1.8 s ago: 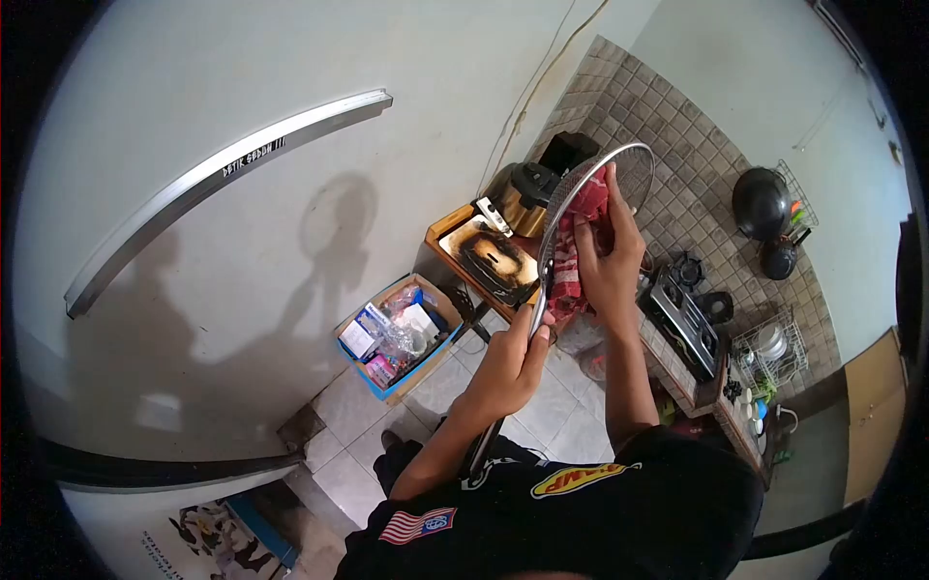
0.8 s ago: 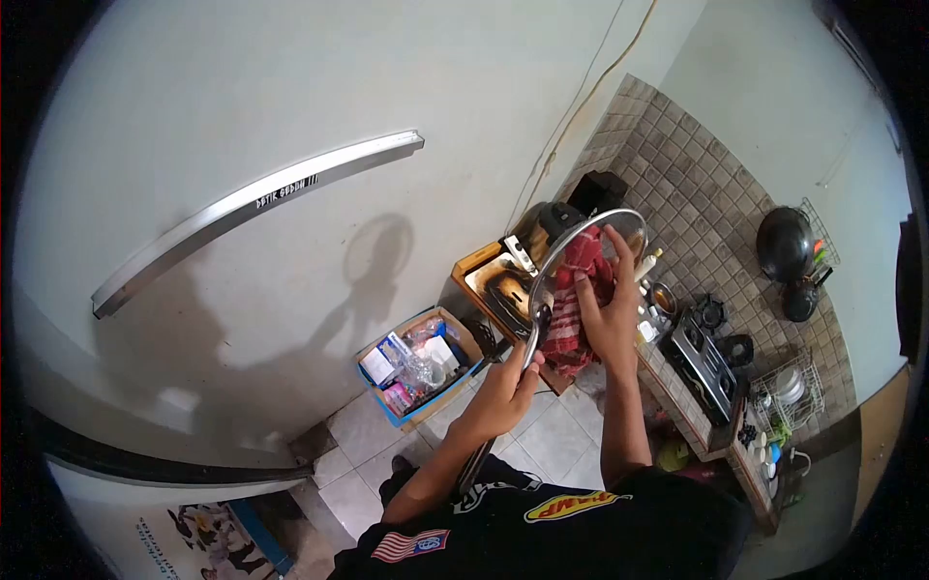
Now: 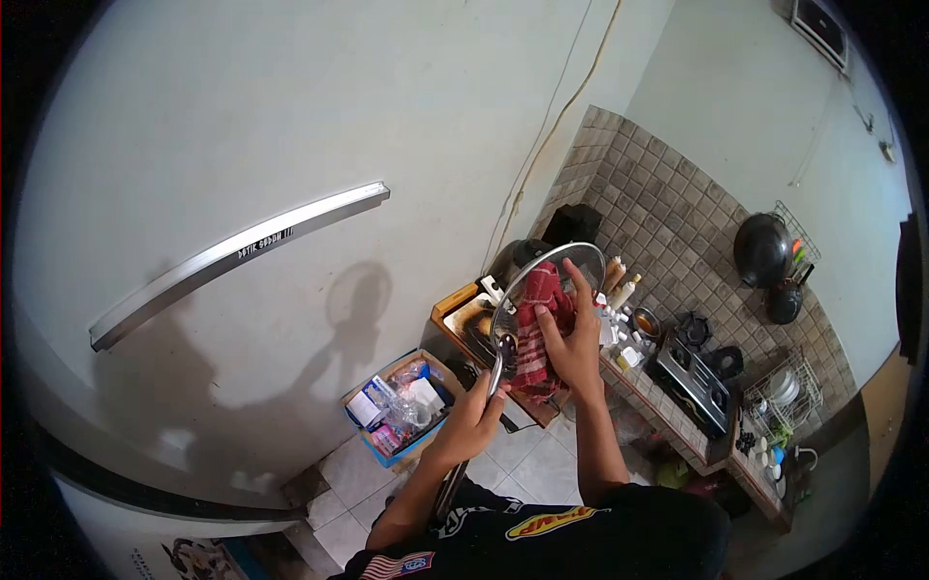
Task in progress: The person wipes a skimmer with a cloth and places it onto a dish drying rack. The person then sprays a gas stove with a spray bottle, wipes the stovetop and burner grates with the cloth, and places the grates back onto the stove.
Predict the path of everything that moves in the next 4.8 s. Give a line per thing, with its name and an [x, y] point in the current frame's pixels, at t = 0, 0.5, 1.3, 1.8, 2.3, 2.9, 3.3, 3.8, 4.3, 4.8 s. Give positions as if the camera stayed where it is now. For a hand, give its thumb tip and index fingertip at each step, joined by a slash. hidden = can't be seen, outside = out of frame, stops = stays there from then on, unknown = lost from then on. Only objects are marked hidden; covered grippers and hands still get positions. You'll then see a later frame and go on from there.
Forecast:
metal mesh skimmer: [534, 296] [540, 312] [549, 300] [545, 299] [545, 300] [552, 310] [581, 326] [670, 385] [714, 413] [732, 408]
red checkered cloth: [540, 328] [588, 315] [553, 320] [530, 364] [582, 362] [551, 331] [598, 343] [687, 383] [724, 406] [728, 433]
left hand: [504, 393]/[503, 388] [504, 389]/[508, 384] [516, 403]/[520, 394] [504, 402]/[501, 374] [500, 393]/[492, 375] [513, 397]/[508, 395] [544, 403]/[543, 406] [638, 422]/[634, 423] [691, 432]/[686, 440] [714, 419]/[711, 424]
right hand: [545, 307]/[571, 259] [599, 299]/[623, 273] [551, 308]/[563, 288] [526, 332]/[529, 321] [603, 314]/[600, 291] [562, 324]/[576, 303] [604, 339]/[611, 323] [690, 381]/[701, 367] [722, 413]/[727, 403] [732, 429]/[735, 423]

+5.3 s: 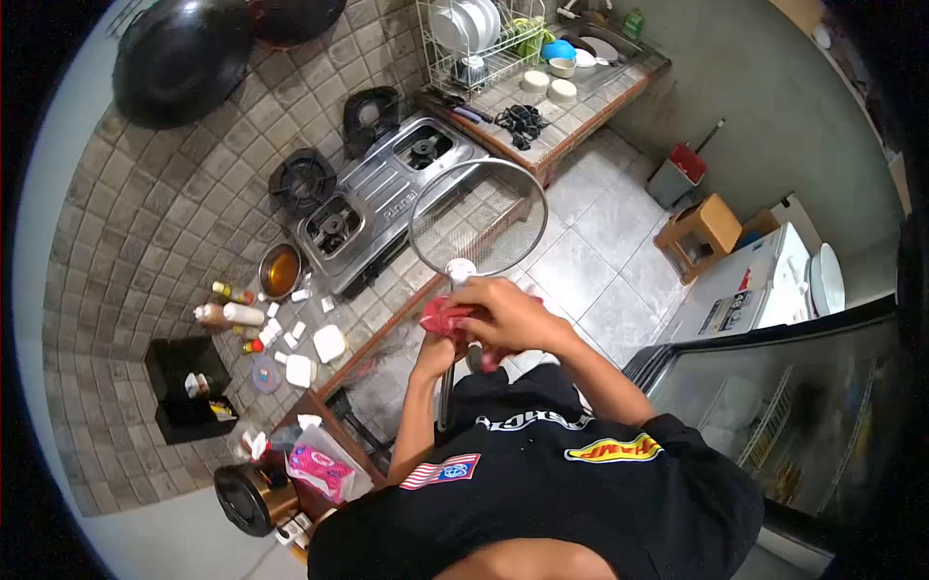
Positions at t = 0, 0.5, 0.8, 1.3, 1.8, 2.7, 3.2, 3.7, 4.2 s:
metal mesh skimmer: [476, 225] [532, 142] [529, 125] [468, 168] [373, 239] [251, 382] [199, 338] [192, 343] [253, 309]
red checkered cloth: [456, 319] [602, 148] [554, 70] [442, 102] [407, 249] [307, 364] [269, 318] [247, 254] [275, 306]
left hand: [463, 310]/[470, 309] [509, 194]/[526, 225] [536, 167]/[545, 202] [487, 181]/[513, 202] [411, 273]/[447, 291] [294, 399]/[322, 391] [234, 363]/[252, 357] [228, 366]/[246, 361] [284, 376]/[318, 372]
right hand: [468, 318]/[453, 301] [613, 152]/[616, 135] [550, 61]/[541, 51] [455, 102]/[433, 95] [388, 226]/[377, 242] [278, 335]/[277, 347] [256, 294]/[252, 299] [245, 231]/[237, 243] [272, 347]/[253, 346]

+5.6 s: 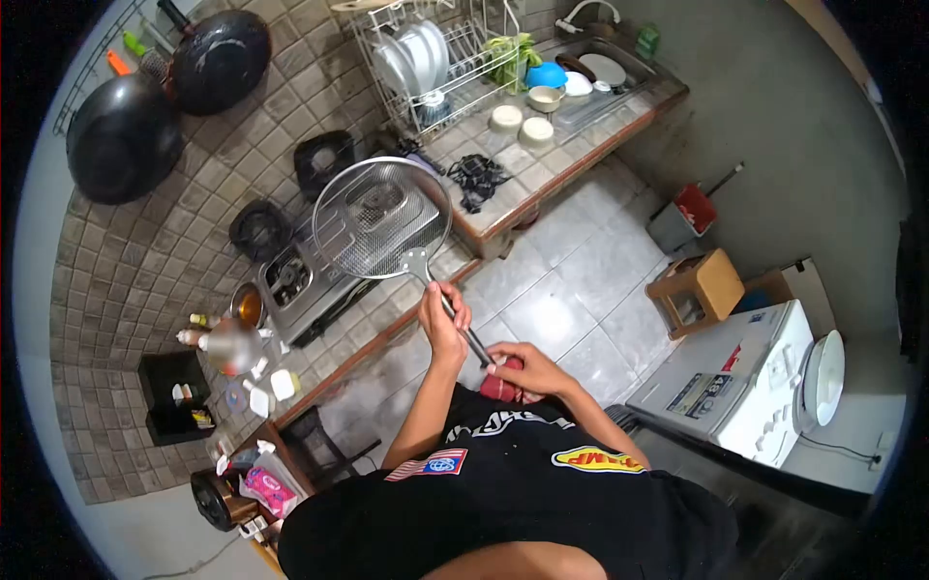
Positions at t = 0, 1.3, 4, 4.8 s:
metal mesh skimmer: [388, 225] [422, 69] hidden outside
red checkered cloth: [502, 383] [483, 140] hidden outside
left hand: [427, 283]/[446, 292] [449, 153]/[450, 133] unknown
right hand: [489, 370]/[486, 355] [490, 123]/[493, 114] unknown

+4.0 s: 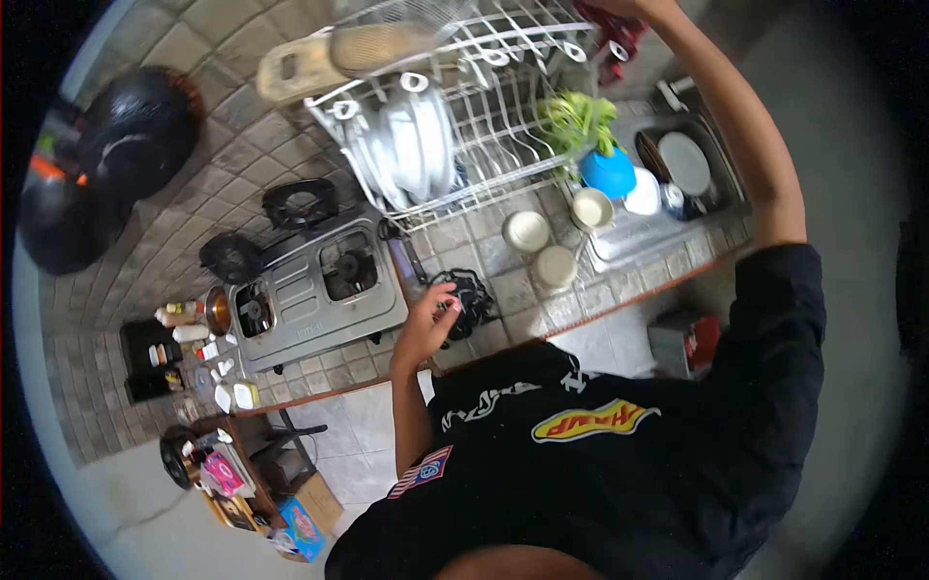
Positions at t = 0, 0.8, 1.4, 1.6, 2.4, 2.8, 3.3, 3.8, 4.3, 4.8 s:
metal mesh skimmer: hidden [328, 26] [331, 56] [328, 58] [315, 60] stops
red checkered cloth: hidden [583, 24] [592, 33] [596, 35] [777, 83] [494, 332] [366, 398] [346, 461] [305, 426] [292, 406]

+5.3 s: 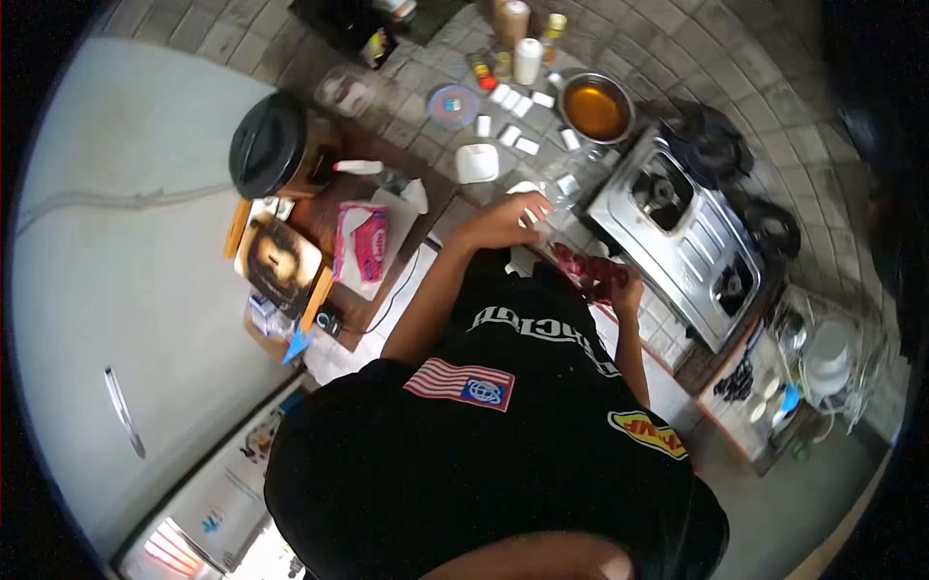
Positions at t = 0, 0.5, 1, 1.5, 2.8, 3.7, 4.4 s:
clear spray bottle with white and red nozzle: [379, 175] [379, 176] [385, 165] [620, 272] [670, 319] [668, 318] [662, 318]
left hand: [541, 239]/[546, 216] [357, 172]/[352, 142] [371, 147]/[369, 137] [660, 288]/[684, 272] [499, 333]/[502, 330] [498, 329]/[499, 332] [470, 342]/[465, 348]
right hand: [613, 278]/[617, 267] [605, 271]/[613, 267] [588, 278]/[597, 273] [635, 298]/[647, 266] [687, 297]/[702, 281] [686, 297]/[701, 282] [676, 304]/[692, 292]

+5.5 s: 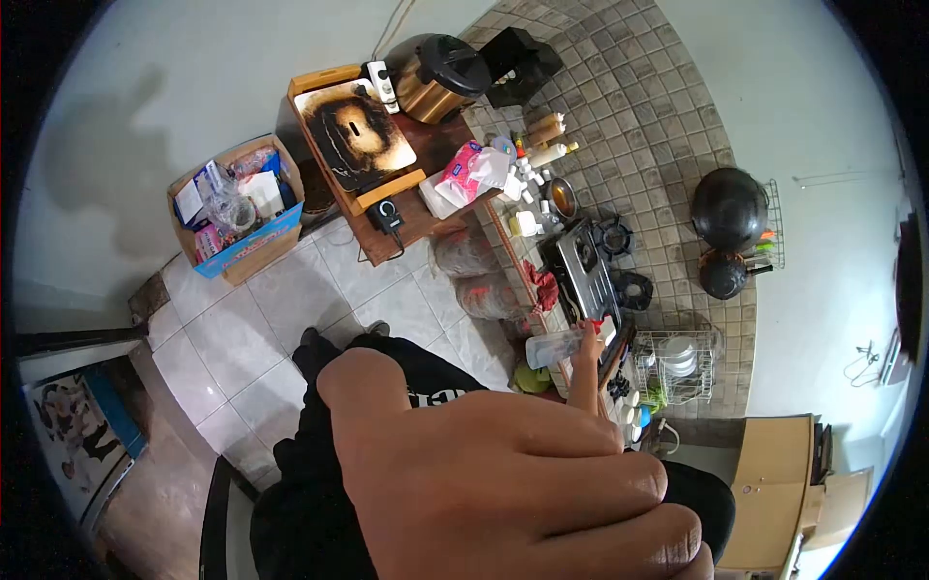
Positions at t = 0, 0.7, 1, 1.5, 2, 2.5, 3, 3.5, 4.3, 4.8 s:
clear spray bottle with white and red nozzle: [560, 345] [550, 366] [541, 369] hidden hidden hidden [549, 363] [536, 389] [611, 334] [610, 327]
left hand: outside/[679, 538] outside outside/[672, 579] [714, 558]/[709, 515] outside/[719, 554] [720, 567]/[733, 522] [719, 474]/[718, 439] [432, 325]/[421, 304] [482, 305]/[476, 306] [494, 269]/[488, 270]
right hand: [586, 320]/[590, 319] [577, 337]/[582, 338] [568, 343]/[573, 343] [547, 351]/[551, 350] [543, 348]/[548, 346] [541, 347]/[546, 346] [530, 362]/[538, 356] [556, 369]/[559, 367] [626, 322]/[626, 325] [619, 315]/[620, 317]

